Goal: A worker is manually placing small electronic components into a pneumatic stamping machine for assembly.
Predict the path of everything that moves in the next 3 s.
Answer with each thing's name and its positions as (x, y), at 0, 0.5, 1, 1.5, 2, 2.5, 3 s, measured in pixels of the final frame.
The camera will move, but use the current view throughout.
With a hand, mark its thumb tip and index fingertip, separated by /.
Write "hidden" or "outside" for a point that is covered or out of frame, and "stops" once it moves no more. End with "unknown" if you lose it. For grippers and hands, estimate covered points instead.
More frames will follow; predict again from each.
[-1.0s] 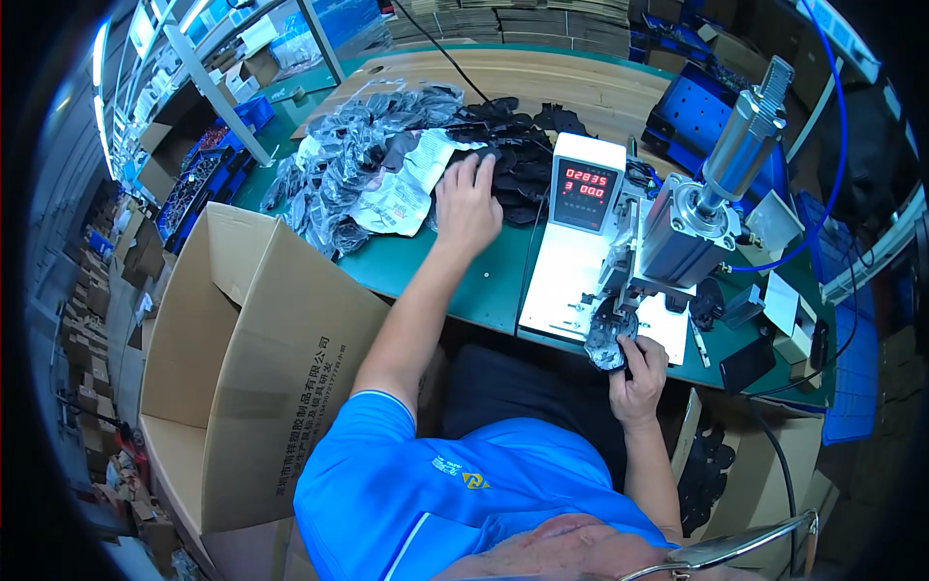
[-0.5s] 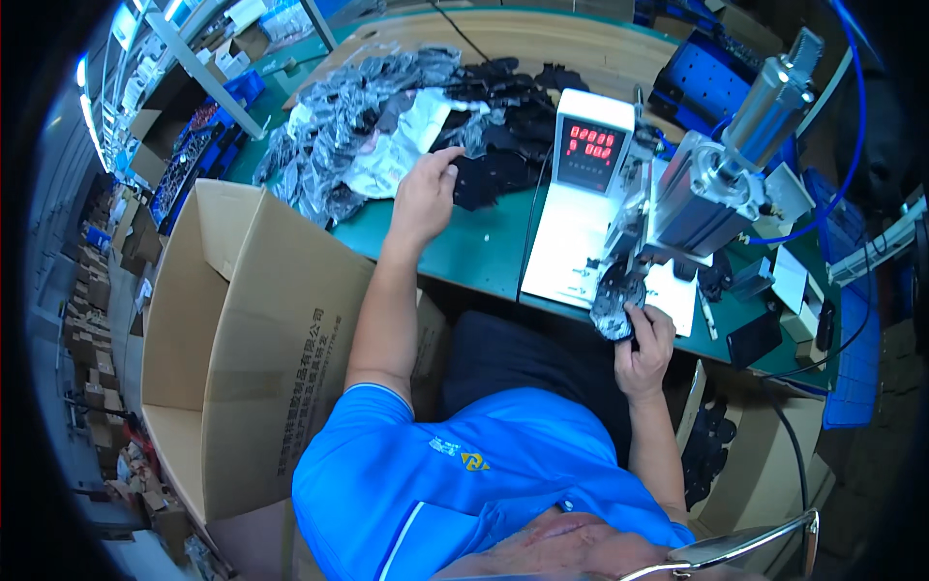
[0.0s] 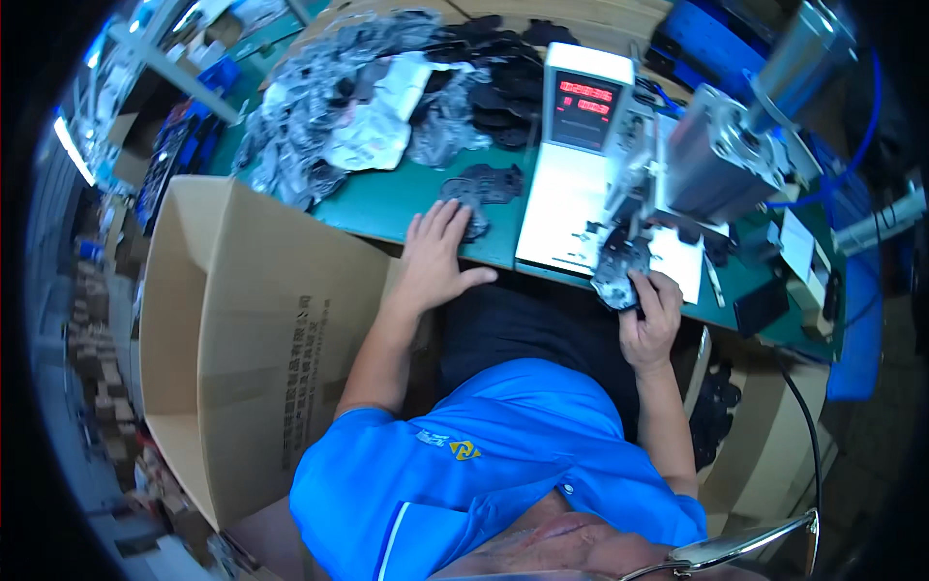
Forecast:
black plastic plate: (620, 270) (635, 277) (721, 405) (716, 390) hidden hidden hidden
black plastic plate: (464, 215) (510, 240) (621, 272) (620, 271) (621, 272) (618, 272) (614, 268)
black plastic plate: (491, 183) (491, 183) (491, 183) (491, 183) (491, 183) (474, 203) (487, 254)
left hand: (482, 260)/(465, 207) (483, 263)/(513, 240) (593, 288)/(620, 270) (592, 286)/(620, 270) (588, 292)/(618, 274) (484, 242)/(467, 205) (457, 268)/(476, 243)
right hand: (628, 302)/(632, 271) (644, 306)/(652, 276) (733, 412)/(742, 405) (718, 402)/(736, 386) (626, 304)/(633, 272) stops

